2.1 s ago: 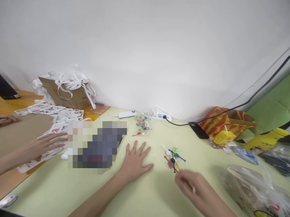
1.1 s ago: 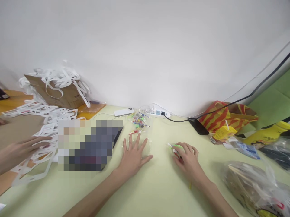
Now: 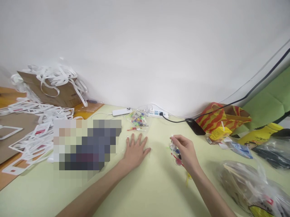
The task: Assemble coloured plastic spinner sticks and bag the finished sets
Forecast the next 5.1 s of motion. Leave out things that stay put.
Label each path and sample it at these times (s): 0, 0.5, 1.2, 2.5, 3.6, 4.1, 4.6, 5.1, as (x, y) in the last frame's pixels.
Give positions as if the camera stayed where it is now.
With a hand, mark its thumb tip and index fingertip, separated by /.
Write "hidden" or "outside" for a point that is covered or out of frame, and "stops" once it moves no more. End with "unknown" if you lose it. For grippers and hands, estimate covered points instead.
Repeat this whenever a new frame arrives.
white plastic spinner arrow: (173, 148) (163, 167) (156, 155) (159, 159) (162, 164) stops
white spinner suction base: (173, 148) (162, 164) (156, 154) (158, 157) (155, 161) (156, 162) hidden hidden
red plastic spinner arrow: (177, 160) (177, 160) (177, 160) (177, 160) (176, 154) (178, 152) (165, 165) (165, 157)
red spinner suction base: (179, 162) (179, 162) (179, 162) hidden hidden hidden (162, 167) (162, 158)
small empty clear plastic bag: (136, 139) (138, 145) stops
left hand: (149, 149)/(147, 138) (159, 173)/(160, 156) (155, 158)/(155, 153) (157, 162)/(159, 160) (156, 169)/(158, 161) (157, 167)/(161, 159) (164, 171)/(165, 164) (160, 163)/(162, 156)
right hand: (172, 138)/(171, 142) (162, 154)/(163, 160) (156, 160)/(153, 160) (164, 162)/(161, 167) (179, 159)/(182, 164) (179, 159)/(179, 162) (164, 165)/(164, 170) (163, 162)/(160, 164)

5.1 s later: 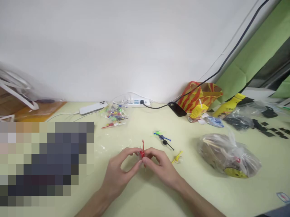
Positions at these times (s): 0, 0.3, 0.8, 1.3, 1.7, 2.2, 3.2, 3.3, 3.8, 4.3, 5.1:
red plastic spinner arrow: (144, 153) (144, 157) (143, 156) (143, 157) (180, 135) (167, 148) (144, 160) stops
red spinner suction base: (141, 154) (143, 158) (143, 160) (143, 161) (141, 156) (153, 153) (148, 160) (147, 159) hidden hidden (147, 154)
black spinner suction base: (164, 142) (164, 142) (164, 142) (164, 142) hidden hidden (166, 144) (167, 143) (166, 142) (166, 144) (162, 148)
left hand: (141, 159)/(143, 151) (144, 163)/(145, 154) (144, 162)/(145, 160) (142, 163)/(145, 162) (138, 159)/(141, 157) (152, 156)/(152, 155) (151, 163)/(151, 158) (152, 163)/(153, 156) (155, 164)/(156, 159) (154, 170)/(155, 149) (149, 160)/(152, 152)
right hand: (144, 157)/(142, 160) (145, 159)/(145, 167) (148, 161)/(150, 168) (146, 164)/(149, 170) (171, 140)/(170, 147) (164, 149)/(164, 158) (168, 144)/(170, 149) (168, 141)/(170, 146) (169, 145)/(170, 146) (170, 145)/(171, 149) (166, 150)/(169, 155)

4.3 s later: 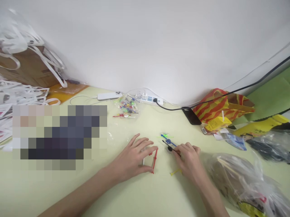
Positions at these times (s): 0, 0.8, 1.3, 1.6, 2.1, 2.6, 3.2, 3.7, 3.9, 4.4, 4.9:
black plastic spinner arrow: (170, 147) (165, 148) (163, 149) (163, 150) (157, 156) (155, 157) (156, 159) (159, 160) (185, 145) (169, 156) (164, 161)
black spinner suction base: (170, 149) (165, 152) (163, 153) (163, 153) (156, 158) (153, 161) (153, 162) (157, 161) (154, 165) (162, 157) (158, 158)
left hand: (153, 173)/(158, 151) (150, 161)/(154, 153) (149, 157)/(153, 156) (149, 161)/(151, 158) (158, 170)/(155, 158) (155, 167)/(154, 162) (157, 166)/(154, 164) (161, 164)/(158, 162) (157, 165)/(156, 164) (162, 160)/(160, 158) (159, 163)/(160, 156)
right hand: (175, 152)/(174, 156) (170, 156)/(171, 162) (168, 157)/(169, 164) (167, 158)/(171, 166) (163, 164)/(163, 173) (160, 164)/(156, 165) (160, 165)/(158, 170) (164, 164)/(162, 170) (186, 155)/(187, 164) (174, 161)/(175, 172) (166, 162)/(176, 174)

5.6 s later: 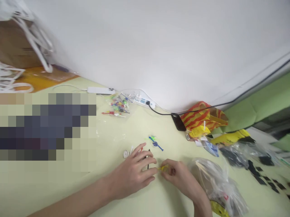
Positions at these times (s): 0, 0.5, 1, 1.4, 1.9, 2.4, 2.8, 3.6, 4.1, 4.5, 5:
yellow plastic spinner arrow: (162, 168) (163, 172) (165, 176) (164, 164) (158, 162) (154, 161) (152, 161) (165, 157) (164, 159) (157, 166) (157, 166)
yellow spinner suction base: (164, 169) (161, 167) (158, 165) (155, 163) (155, 162) (153, 161) (153, 162) (157, 165) (155, 160) stops
left hand: (155, 174)/(158, 173) (160, 180)/(166, 175) (158, 177)/(162, 176) (154, 167)/(157, 162) (154, 167)/(154, 161) (154, 165)/(155, 158) (155, 167)/(154, 162) (158, 171)/(157, 165) (157, 167)/(154, 159) (158, 167)/(160, 160) (154, 156)/(156, 151)
right hand: (165, 173)/(162, 173) (162, 183)/(159, 186) (161, 182)/(158, 179) (166, 156)/(164, 158) (157, 166)/(155, 168) (156, 168)/(152, 169) (157, 167)/(153, 172) (167, 164)/(170, 172) (161, 167)/(163, 177) (165, 151)/(165, 153) (167, 152)/(167, 156)

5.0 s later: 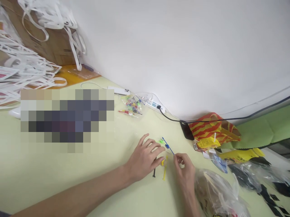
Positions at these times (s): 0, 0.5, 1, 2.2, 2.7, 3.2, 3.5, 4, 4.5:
blue plastic spinner arrow: (169, 146) (163, 149) (166, 154) (165, 154) (174, 157) (128, 156) (130, 150) (128, 152) (128, 152)
blue spinner suction base: (167, 146) (161, 149) (165, 156) (165, 157) (140, 135) (122, 148) (124, 144) (123, 148) (122, 149)
left hand: (164, 158)/(166, 153) (163, 154)/(163, 150) (166, 161)/(166, 158) (165, 159)/(165, 158) (139, 139)/(140, 139) (122, 152)/(127, 150) (124, 147)/(128, 145) (122, 152)/(129, 147) (126, 154)/(132, 148)
right hand: (175, 157)/(175, 160) (169, 164)/(167, 165) (168, 163)/(165, 164) (168, 162)/(166, 171) (176, 167)/(174, 175) (129, 167)/(124, 175) (131, 160)/(125, 166) (160, 149)/(162, 157) (167, 145)/(164, 146)

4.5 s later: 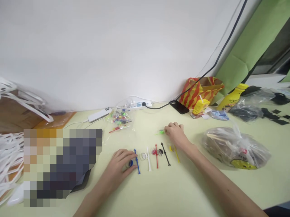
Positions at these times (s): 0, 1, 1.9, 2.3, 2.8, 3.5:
green plastic spinner: (162, 131) (160, 131) (157, 135) (155, 138) (155, 139) (153, 141)
left hand: (135, 165)/(138, 157) (133, 162)/(133, 163) (131, 165)/(133, 166) (131, 166)/(133, 167) (130, 166)/(134, 167) (135, 167)/(138, 160)
right hand: (168, 132)/(166, 134) (169, 134)/(166, 136) (167, 136)/(164, 140) (165, 138)/(162, 142) (164, 140)/(161, 143) (163, 141)/(160, 145)

